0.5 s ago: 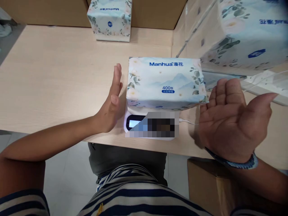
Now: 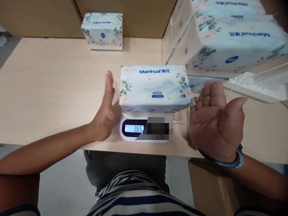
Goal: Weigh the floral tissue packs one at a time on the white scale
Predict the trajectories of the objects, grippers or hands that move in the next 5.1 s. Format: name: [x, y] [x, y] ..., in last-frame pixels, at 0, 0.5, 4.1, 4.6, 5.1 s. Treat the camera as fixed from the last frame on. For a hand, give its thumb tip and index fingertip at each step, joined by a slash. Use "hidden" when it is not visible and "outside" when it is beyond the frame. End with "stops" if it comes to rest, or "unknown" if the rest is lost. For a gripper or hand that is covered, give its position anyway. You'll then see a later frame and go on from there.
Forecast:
floral Manhua tissue pack: [155, 88] outside [209, 80] stops
floral Manhua tissue pack: [104, 31] [104, 31] [142, 89] [154, 90] [156, 92]

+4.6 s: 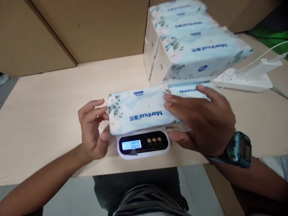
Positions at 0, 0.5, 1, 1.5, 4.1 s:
floral Manhua tissue pack: [142, 110] [144, 111] [148, 112] [148, 112] hidden
left hand: [107, 138]/[106, 111] [96, 123]/[111, 104] [95, 121]/[103, 99] [100, 126]/[104, 118] unknown
right hand: [164, 139]/[158, 111] [208, 158]/[169, 105] unknown

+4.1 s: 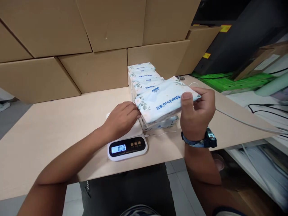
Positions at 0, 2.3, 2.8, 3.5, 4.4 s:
floral Manhua tissue pack: hidden [156, 106] [157, 106] [163, 105] [155, 110]

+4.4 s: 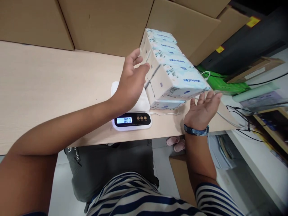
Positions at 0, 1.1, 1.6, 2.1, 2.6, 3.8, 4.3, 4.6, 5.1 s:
floral Manhua tissue pack: [179, 82] [168, 79] [139, 90] [139, 90] [139, 90] [139, 90] [139, 90] [139, 90] [140, 88]
left hand: [141, 73]/[146, 44] [123, 74]/[148, 65] [89, 63]/[105, 44] [105, 87]/[117, 62] [102, 83]/[113, 65] [104, 85]/[113, 70] [101, 92]/[111, 70] [99, 91]/[111, 70] [118, 104]/[110, 68]

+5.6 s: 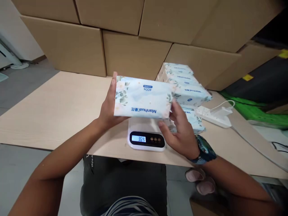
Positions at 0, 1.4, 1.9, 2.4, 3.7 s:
floral Manhua tissue pack: [143, 98] [119, 92] [118, 80] [120, 79] [127, 77]
left hand: [136, 121]/[113, 77] [106, 86]/[108, 92] [105, 87]/[106, 89] [105, 88]/[105, 90] [175, 94]/[155, 90]
right hand: [157, 121]/[171, 95] [128, 98]/[121, 83] [124, 87]/[119, 74] [124, 86]/[121, 72] unknown

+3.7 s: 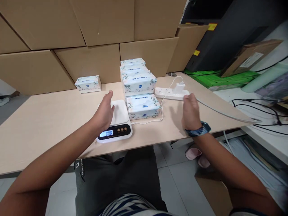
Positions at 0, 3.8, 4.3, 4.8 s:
floral Manhua tissue pack: [143, 106] [116, 107] [120, 107] [116, 107]
left hand: [117, 92]/[111, 92] [83, 107]/[96, 101] unknown

